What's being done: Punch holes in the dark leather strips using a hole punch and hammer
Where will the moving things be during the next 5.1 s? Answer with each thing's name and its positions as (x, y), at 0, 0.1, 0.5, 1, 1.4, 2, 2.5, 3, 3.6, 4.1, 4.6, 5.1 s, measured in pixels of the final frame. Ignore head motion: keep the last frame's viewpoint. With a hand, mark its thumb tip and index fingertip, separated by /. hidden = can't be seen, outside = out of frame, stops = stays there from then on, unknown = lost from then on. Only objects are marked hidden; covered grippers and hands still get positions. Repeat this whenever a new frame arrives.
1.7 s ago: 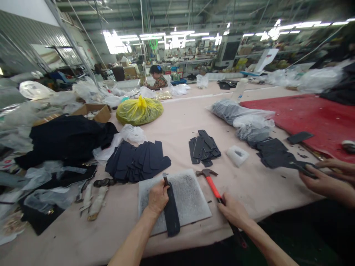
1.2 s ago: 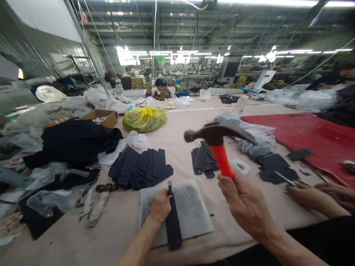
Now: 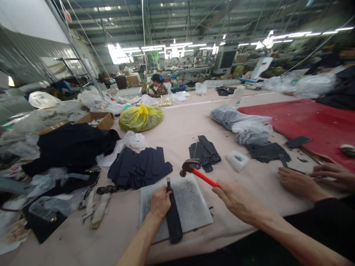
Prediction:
red-handled claw hammer: (210, 181) (215, 185) (226, 200) (226, 200) (226, 200) (226, 200) (226, 200) (226, 200) (226, 200) (224, 200) (215, 167) (222, 150)
metal hole punch: (169, 185) (169, 186) (168, 186) (151, 181) (155, 190) (156, 194) (157, 195) (158, 193) (163, 193) (167, 191) (170, 191) (170, 191)
dark leather strip: (174, 216) (174, 216) (174, 216) (171, 215) (172, 214) (171, 196) (169, 190) (167, 186) stops
left hand: (168, 192)/(170, 189) (168, 192)/(170, 189) (167, 192)/(169, 190) (159, 186)/(160, 186) (162, 193)/(165, 191) (163, 197)/(166, 195) (164, 198)/(167, 195) (166, 197)/(168, 193) (167, 197)/(170, 192) (167, 198)/(170, 193) stops
right hand: (214, 191)/(220, 198) (220, 190)/(224, 200) (194, 207)/(190, 193) (174, 223)/(171, 201) (174, 230)/(171, 202) (178, 209)/(175, 190) unknown

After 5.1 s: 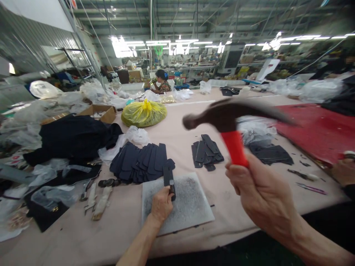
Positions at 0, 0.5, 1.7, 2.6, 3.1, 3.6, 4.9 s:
red-handled claw hammer: (235, 148) hidden (230, 207) stops
metal hole punch: (172, 187) (171, 188) (161, 186) (156, 191) stops
dark leather strip: (169, 181) (169, 181) (169, 183) (178, 178) (196, 155) stops
dark leather strip: hidden hidden hidden (163, 156) (162, 157) (162, 158) (178, 203)
left hand: (169, 194)/(173, 192) (169, 194)/(173, 192) (168, 191)/(170, 188) (160, 194)/(163, 191) stops

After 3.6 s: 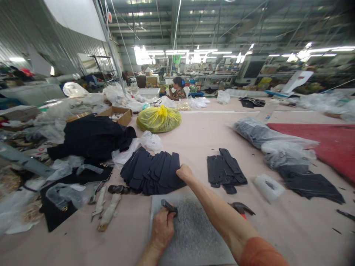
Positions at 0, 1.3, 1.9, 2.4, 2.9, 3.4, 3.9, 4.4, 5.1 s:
red-handled claw hammer: (243, 215) (243, 215) (243, 215) (243, 215) (243, 215) (243, 215) (243, 215) (243, 215) (255, 244)
metal hole punch: (169, 207) (168, 206) (168, 206) (168, 205) (172, 196) (173, 200) (176, 201) (181, 200) (183, 198)
dark leather strip: (175, 168) (195, 232) (197, 202) (185, 231) (183, 235) (185, 234) (187, 235) (191, 237) (189, 241)
left hand: (170, 212)/(175, 208) (172, 211)/(175, 208) (172, 211)/(174, 207) (171, 212)/(175, 208) (177, 203)/(179, 201) (180, 204)/(181, 202) (181, 205)/(183, 202) stops
right hand: (175, 168)/(178, 167) (207, 233)/(198, 230) (207, 220)/(201, 216) (184, 229)/(185, 216) (186, 242)/(185, 217) (187, 241)/(187, 216) (186, 241)/(187, 215) (194, 241)/(192, 220) (248, 237)/(250, 247)

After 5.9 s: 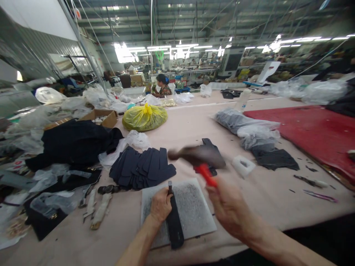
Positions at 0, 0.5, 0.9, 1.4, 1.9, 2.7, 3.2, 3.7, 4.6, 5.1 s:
red-handled claw hammer: (207, 175) (198, 192) (231, 203) (234, 211) stops
metal hole punch: (170, 188) (172, 191) (170, 188) (157, 181) (151, 194) (156, 196) stops
dark leather strip: (174, 220) (174, 220) (174, 220) (171, 217) (171, 211) (171, 209) (172, 208) (172, 208) (168, 191) (169, 188)
left hand: (168, 195)/(171, 193) (168, 195)/(171, 194) (168, 195)/(171, 193) (163, 187)/(164, 187) (160, 199)/(162, 198) (160, 203)/(164, 198) (162, 202)/(164, 198) (162, 202)/(165, 198) (164, 198)/(166, 196) (166, 199)/(168, 196)
right hand: (212, 186)/(213, 195) (206, 192)/(209, 200) (229, 203)/(229, 208) (173, 235)/(170, 209) (172, 231)/(169, 205) (171, 193)/(170, 196) unknown

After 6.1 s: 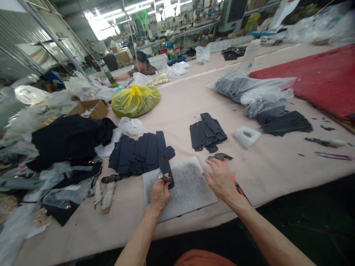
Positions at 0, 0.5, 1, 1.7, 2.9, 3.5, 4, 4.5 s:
red-handled claw hammer: (236, 185) (230, 185) (186, 185) (264, 129) (230, 187) stops
metal hole punch: (165, 178) (168, 176) (167, 178) (167, 176) (161, 175) (154, 176) stops
left hand: (166, 182)/(169, 176) (166, 183)/(170, 180) (165, 183)/(169, 179) (165, 183)/(169, 180) (165, 180)/(167, 176) (160, 181)/(162, 176) stops
right hand: (206, 174)/(205, 165) (225, 186)/(226, 190) (194, 186)/(202, 193) (214, 173)/(213, 179) (171, 186)/(167, 176) (173, 185)/(170, 183) (209, 219)/(205, 218) (210, 206)/(206, 205)

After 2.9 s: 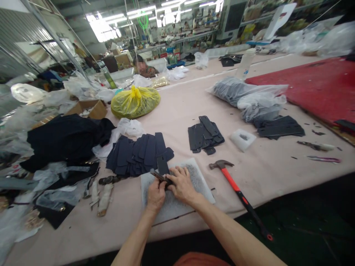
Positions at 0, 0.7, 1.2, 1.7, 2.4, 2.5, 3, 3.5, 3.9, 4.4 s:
metal hole punch: (159, 177) (152, 178) (153, 178) (153, 178) (153, 181) (155, 181) (151, 182) (154, 180) (151, 179) (148, 179)
dark leather strip: (164, 171) (164, 174) (163, 174) (163, 174) (188, 143) stops
dark leather strip: hidden hidden hidden hidden (157, 147) (157, 147) (155, 144) (154, 145) (171, 195) (170, 172)
left hand: (163, 181)/(165, 177) (158, 183)/(161, 178) (158, 183)/(160, 177) (158, 183)/(160, 178) (155, 184)/(158, 181) (156, 185)/(159, 180) (156, 184)/(159, 181) (155, 184)/(159, 180) (155, 184)/(157, 180) (153, 183)/(155, 181)
right hand: (170, 187)/(165, 177) (171, 186)/(168, 185) (207, 221)/(202, 220) (208, 207)/(204, 206) (189, 138)/(187, 135) (190, 134)/(190, 130) (141, 159)/(152, 148) (154, 144)/(156, 146) (177, 190)/(171, 189) (184, 181)/(181, 184)

